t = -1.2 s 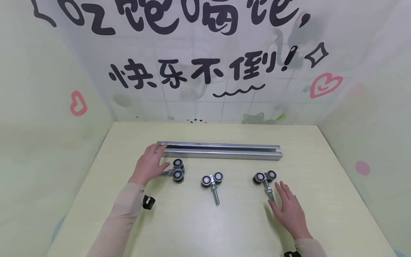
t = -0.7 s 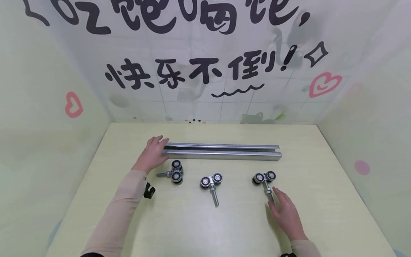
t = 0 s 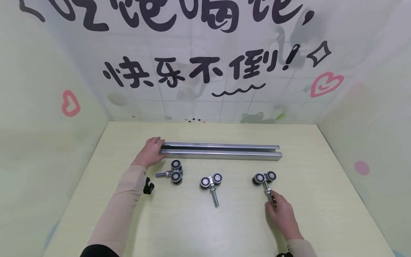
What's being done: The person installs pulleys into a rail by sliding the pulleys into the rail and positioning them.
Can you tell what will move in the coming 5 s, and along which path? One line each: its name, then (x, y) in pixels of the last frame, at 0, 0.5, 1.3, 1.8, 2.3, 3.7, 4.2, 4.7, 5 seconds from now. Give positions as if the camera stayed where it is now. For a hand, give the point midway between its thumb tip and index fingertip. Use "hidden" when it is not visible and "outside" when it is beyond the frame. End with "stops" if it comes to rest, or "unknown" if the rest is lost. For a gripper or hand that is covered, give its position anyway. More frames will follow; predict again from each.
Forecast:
metal four-wheel pulley with bolt: (265, 181) (265, 181) (265, 181) (266, 182) (265, 181) (262, 175) (260, 173) stops
right hand: (263, 196) (263, 196) (264, 197) (265, 199) (267, 199) (267, 179) (264, 171) (260, 166) (260, 166)

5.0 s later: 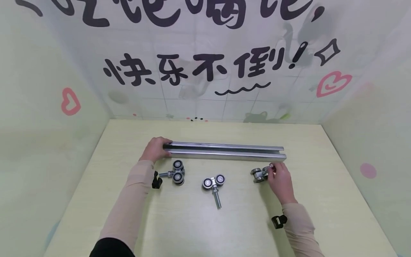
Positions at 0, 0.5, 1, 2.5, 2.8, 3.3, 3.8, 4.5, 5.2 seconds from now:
metal four-wheel pulley with bolt: (261, 173) (261, 174) (261, 174) (267, 174) (272, 173) (284, 170) (293, 168) (295, 156) (288, 153)
right hand: (264, 167) (261, 167) (262, 167) (270, 165) (276, 164) (287, 161) (297, 160) (298, 149) (291, 145)

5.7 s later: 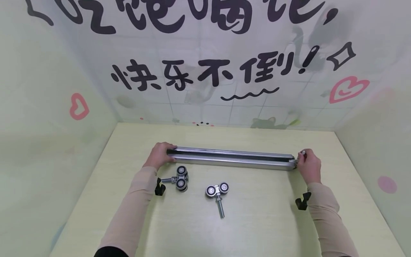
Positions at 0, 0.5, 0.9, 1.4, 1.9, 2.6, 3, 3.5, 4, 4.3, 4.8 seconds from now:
metal four-wheel pulley with bolt: (295, 161) (290, 160) (287, 159) (280, 158) (273, 157) (277, 156) stops
right hand: (296, 153) (289, 154) (286, 153) (279, 153) (270, 153) (271, 158) stops

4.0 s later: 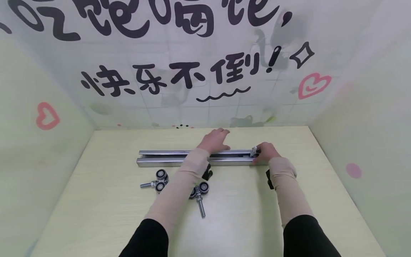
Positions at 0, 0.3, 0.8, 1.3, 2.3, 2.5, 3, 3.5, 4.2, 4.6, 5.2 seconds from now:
metal four-wheel pulley with bolt: (253, 153) (253, 153) (256, 151) hidden hidden hidden hidden hidden (228, 152) (222, 152) (212, 152)
left hand: (223, 140) (240, 143) (252, 148) (252, 150) (249, 151) (249, 151) (241, 151) (233, 151) (223, 151) (217, 151) (207, 152)

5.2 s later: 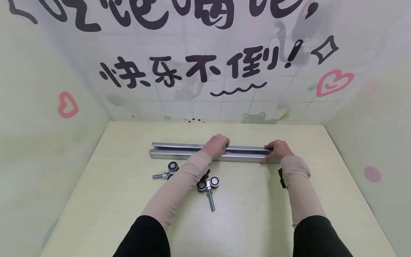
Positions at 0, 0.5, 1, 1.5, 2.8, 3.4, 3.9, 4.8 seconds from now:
metal four-wheel pulley with bolt: (224, 148) (216, 147) (207, 148) (198, 147) (178, 146) (171, 145) (169, 144) (160, 143)
left hand: (219, 147) (211, 147) (203, 146) (194, 146) (174, 146) (168, 146) (165, 145) (156, 144)

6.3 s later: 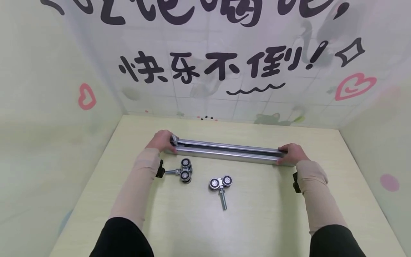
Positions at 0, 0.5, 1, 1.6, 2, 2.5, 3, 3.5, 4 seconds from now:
right hand: (271, 155) (271, 155) (265, 154) (235, 172) (224, 184) (218, 198) (218, 205) (219, 205) (217, 201)

